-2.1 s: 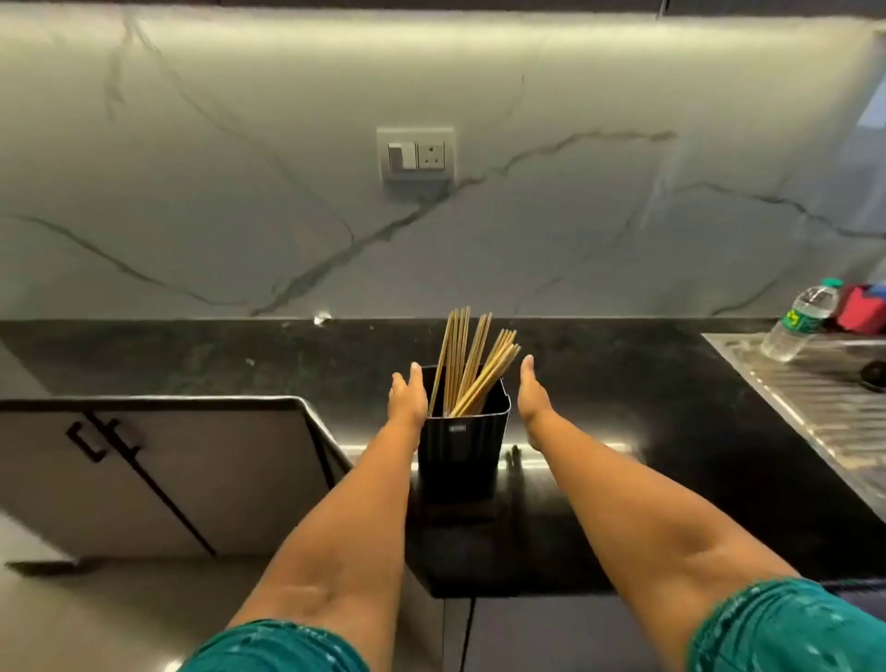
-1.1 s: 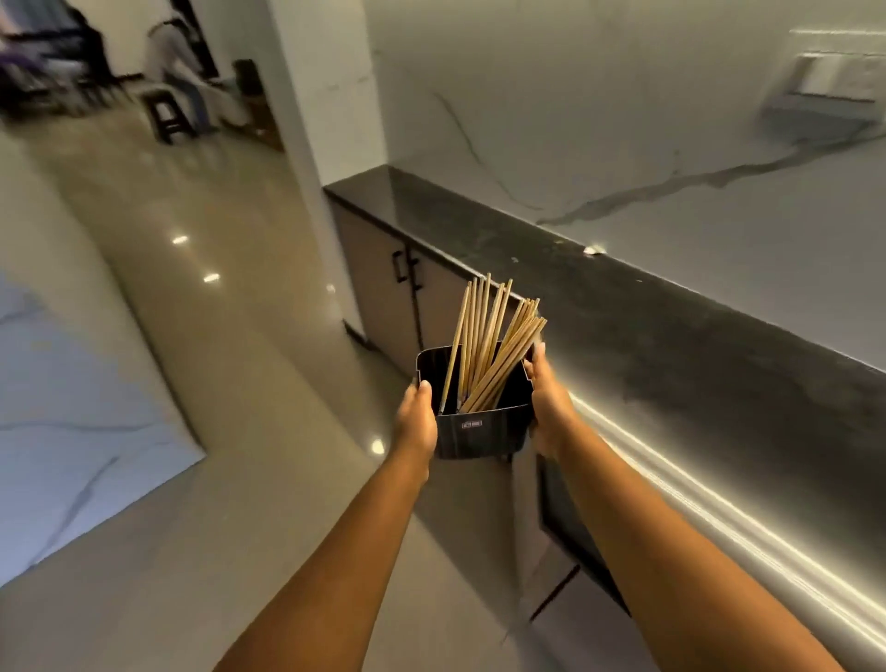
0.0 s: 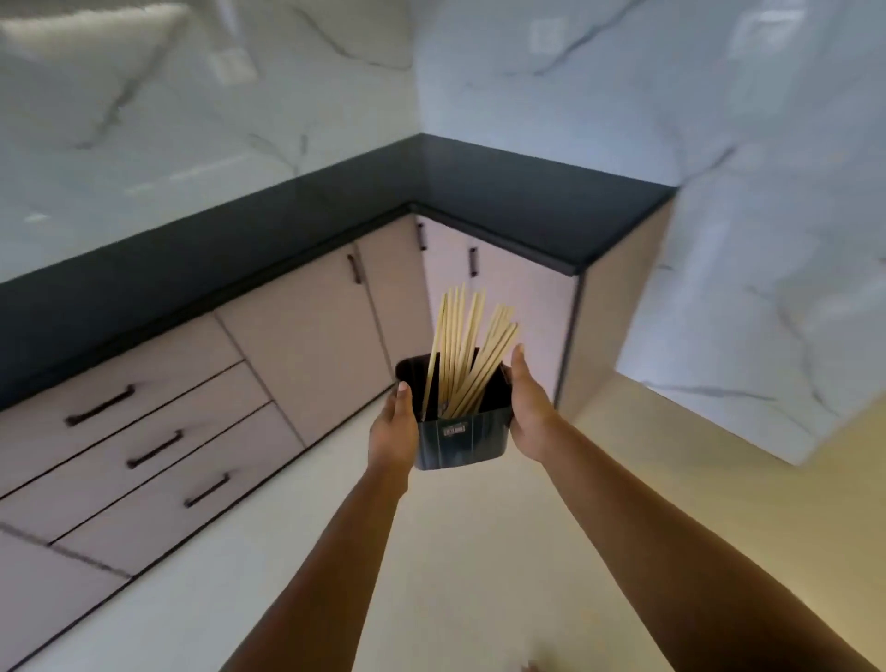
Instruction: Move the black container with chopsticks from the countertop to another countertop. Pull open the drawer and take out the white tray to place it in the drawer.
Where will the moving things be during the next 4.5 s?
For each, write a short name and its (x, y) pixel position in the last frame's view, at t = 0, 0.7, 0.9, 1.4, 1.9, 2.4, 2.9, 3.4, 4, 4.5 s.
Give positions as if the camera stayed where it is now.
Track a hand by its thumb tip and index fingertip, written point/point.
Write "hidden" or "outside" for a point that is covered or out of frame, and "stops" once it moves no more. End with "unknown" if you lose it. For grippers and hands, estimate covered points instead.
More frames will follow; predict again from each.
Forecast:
black ribbed container: (457, 420) (233, 355) (163, 343) (35, 314) (22, 314) stops
kitchen drawer with black handle: (100, 399) (100, 399) (100, 399) (100, 399) (100, 399) (100, 399) (100, 410) (111, 413) (121, 465) (137, 487)
bunch of wooden chopsticks: (465, 360) (213, 301) (141, 288) (12, 266) (5, 272) stops
left hand: (392, 384)/(392, 386) (166, 340)/(174, 355) (90, 325)/(104, 338) outside outside outside (73, 408)/(80, 406) (76, 448)/(86, 434) (89, 583)/(101, 533) (103, 649)/(112, 582)
right hand: (504, 335)/(481, 362) (240, 275)/(245, 300) (161, 260)/(176, 290) (37, 241)/(61, 265) (24, 256)/(50, 280) (42, 312)/(50, 304) (109, 403)/(108, 400) (122, 426)/(119, 427) (162, 529)/(142, 517) (172, 566)/(156, 546)

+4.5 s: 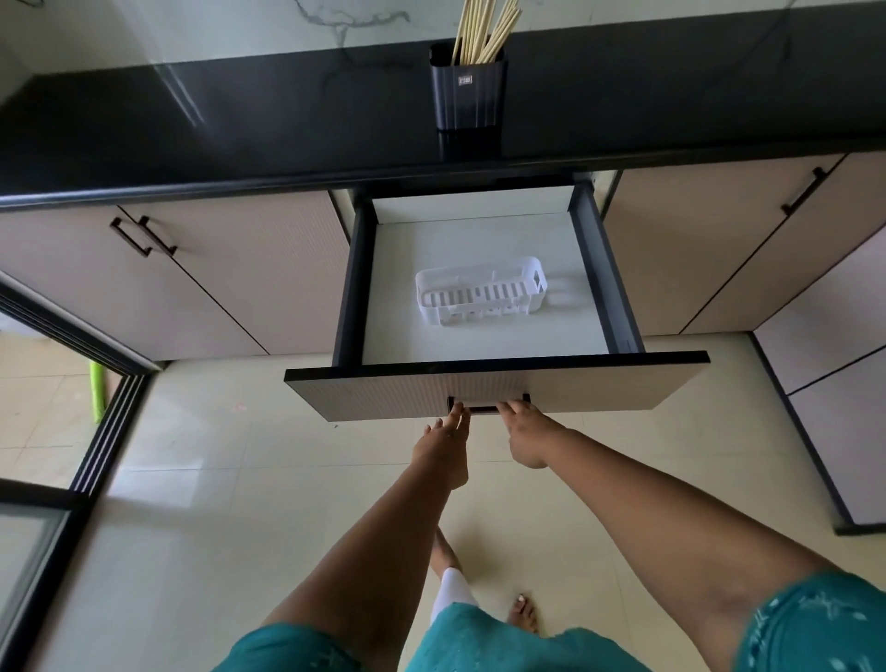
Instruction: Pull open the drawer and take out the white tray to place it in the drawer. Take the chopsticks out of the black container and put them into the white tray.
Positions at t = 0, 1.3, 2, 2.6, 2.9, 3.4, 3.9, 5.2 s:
left hand: (448, 461)/(464, 407) (417, 267)/(400, 261) (425, 284)/(417, 278) (427, 275)/(420, 267) (426, 275)/(420, 270) (447, 200)/(432, 185) (474, 47)/(471, 47) (471, 45)/(458, 28)
right hand: (517, 435)/(501, 400) (514, 246)/(521, 245) (531, 265)/(544, 266) (529, 259)/(541, 262) (528, 258)/(541, 260) (511, 195)/(516, 189) (485, 38)/(485, 45) (499, 19)/(520, 29)

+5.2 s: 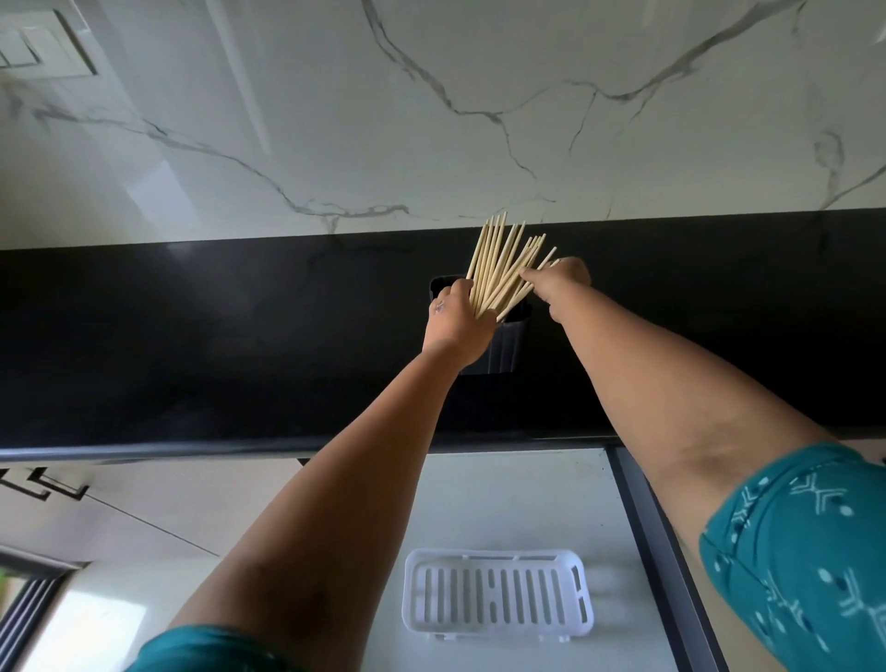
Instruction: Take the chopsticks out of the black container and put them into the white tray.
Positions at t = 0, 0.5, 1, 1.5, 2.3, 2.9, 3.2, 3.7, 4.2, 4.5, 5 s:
bunch of wooden chopsticks: hidden hidden (532, 263) (481, 212) (457, 497) (457, 534) (496, 573) (483, 607) (482, 615) (483, 617) (494, 616)
left hand: (487, 312)/(469, 283) (491, 317)/(474, 290) (486, 322)/(468, 294) (514, 255)/(478, 225) (469, 479)/(488, 485) (488, 526)/(508, 521) (376, 541)/(393, 540) (406, 611)/(414, 613) (401, 614)/(414, 609) (406, 604)/(398, 585) (478, 432)/(465, 413)
right hand: (521, 269)/(546, 273) (526, 264)/(542, 263) (525, 268)/(539, 266) (477, 202)/(485, 195) (598, 479)/(548, 478) (529, 562)/(513, 503) (578, 601)/(555, 577) (548, 602)/(524, 584) (541, 607)/(497, 596) (532, 600)/(497, 583) (481, 436)/(479, 429)

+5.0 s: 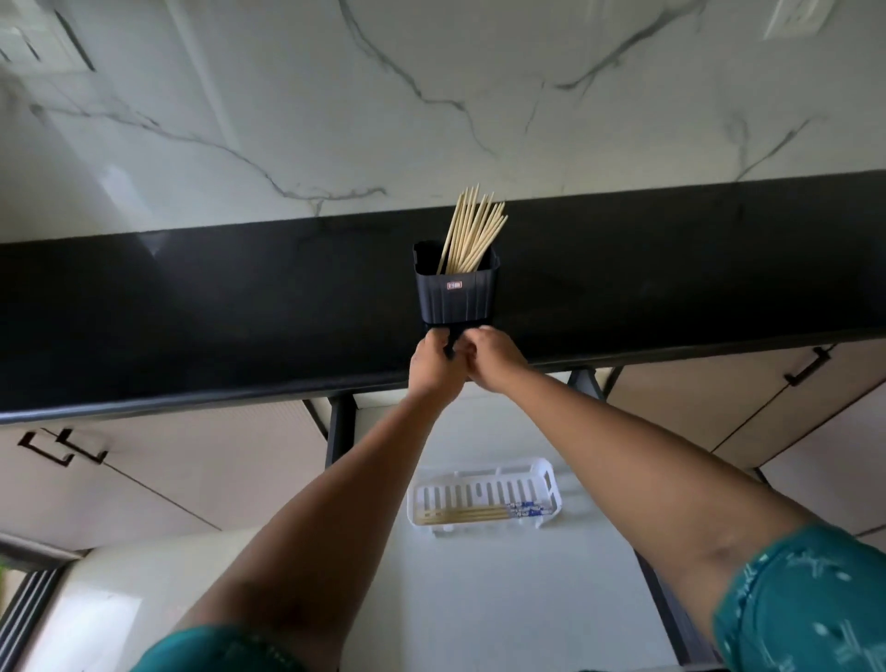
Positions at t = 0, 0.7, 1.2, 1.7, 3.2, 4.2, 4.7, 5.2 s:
bunch of wooden chopsticks: hidden hidden (487, 241) (479, 186) (471, 467) (482, 499) stops
left hand: (461, 347)/(450, 338) (447, 242)/(445, 222) (459, 248)/(450, 232) (478, 214)/(450, 191) (399, 450)/(411, 444) (473, 515)/(443, 484) (478, 509)/(461, 514) (479, 513)/(451, 484)
right hand: (464, 355)/(462, 352) (490, 231)/(503, 228) (488, 228)/(498, 232) (475, 145)/(486, 162) (544, 494)/(527, 478) (507, 492)/(507, 474) (493, 512)/(500, 514) (485, 525)/(495, 476)

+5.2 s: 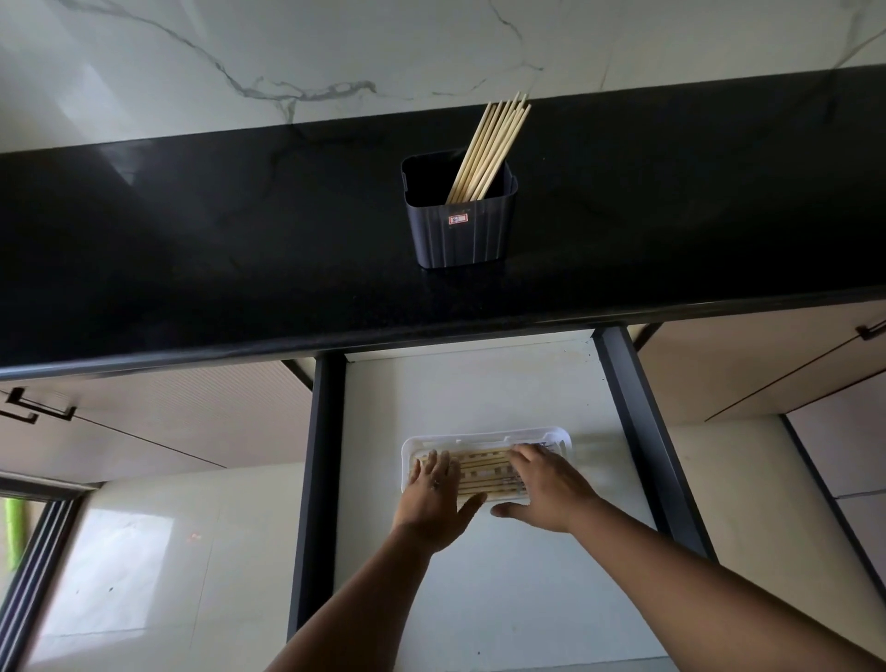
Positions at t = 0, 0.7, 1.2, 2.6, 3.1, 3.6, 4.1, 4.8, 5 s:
bunch of wooden chopsticks: hidden hidden hidden (503, 142) (509, 72) (427, 231) (436, 396) (483, 470) (482, 469)
left hand: (483, 492)/(453, 454) (465, 510)/(440, 455) (486, 462)/(463, 415) (462, 168)/(439, 120) (489, 140)/(446, 87) (442, 206)/(456, 198) (449, 394)/(466, 384) (377, 438)/(385, 434) (465, 475)/(451, 447)
right hand: (490, 508)/(503, 447) (512, 500)/(513, 454) (500, 472)/(498, 419) (497, 122)/(510, 135) (492, 30)/(510, 60) (508, 176)/(520, 143) (536, 379)/(543, 361) (551, 470)/(532, 454) (540, 456)/(522, 445)

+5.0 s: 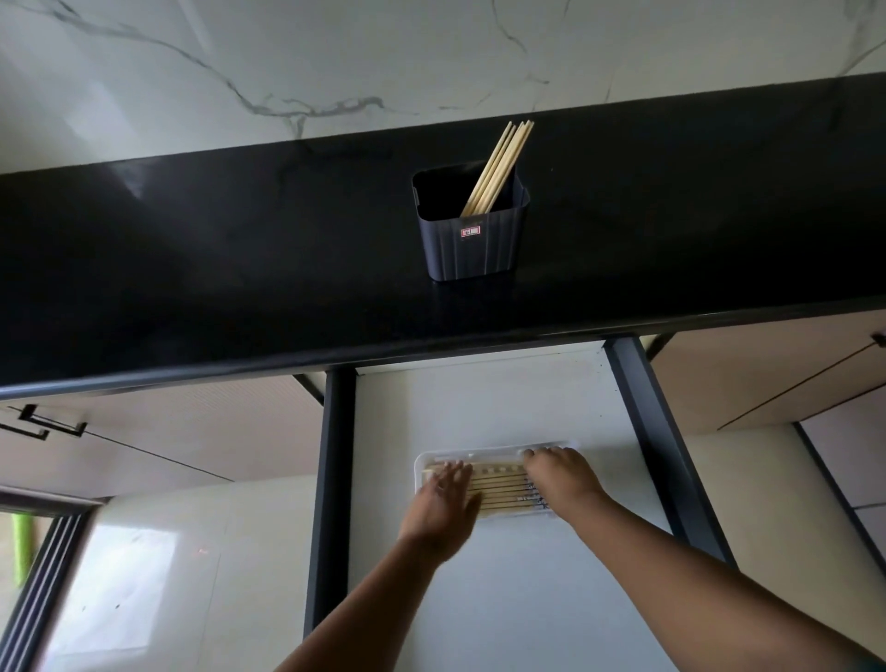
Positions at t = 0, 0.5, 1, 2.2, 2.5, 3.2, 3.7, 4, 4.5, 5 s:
left hand: (480, 489)/(464, 460) (499, 503)/(452, 461) (505, 497)/(452, 465) (490, 510)/(470, 497) (485, 526)/(466, 523) (481, 529)/(448, 480) (499, 498)/(462, 452) (496, 366)/(476, 350) (473, 182)/(451, 151) (466, 173)/(447, 147)
right hand: (555, 469)/(536, 458) (509, 482)/(524, 459) (511, 491)/(524, 452) (521, 510)/(533, 490) (516, 513)/(530, 494) (504, 523)/(520, 494) (506, 482)/(519, 471) (501, 368)/(494, 353) (512, 169)/(514, 173) (505, 148)/(520, 154)

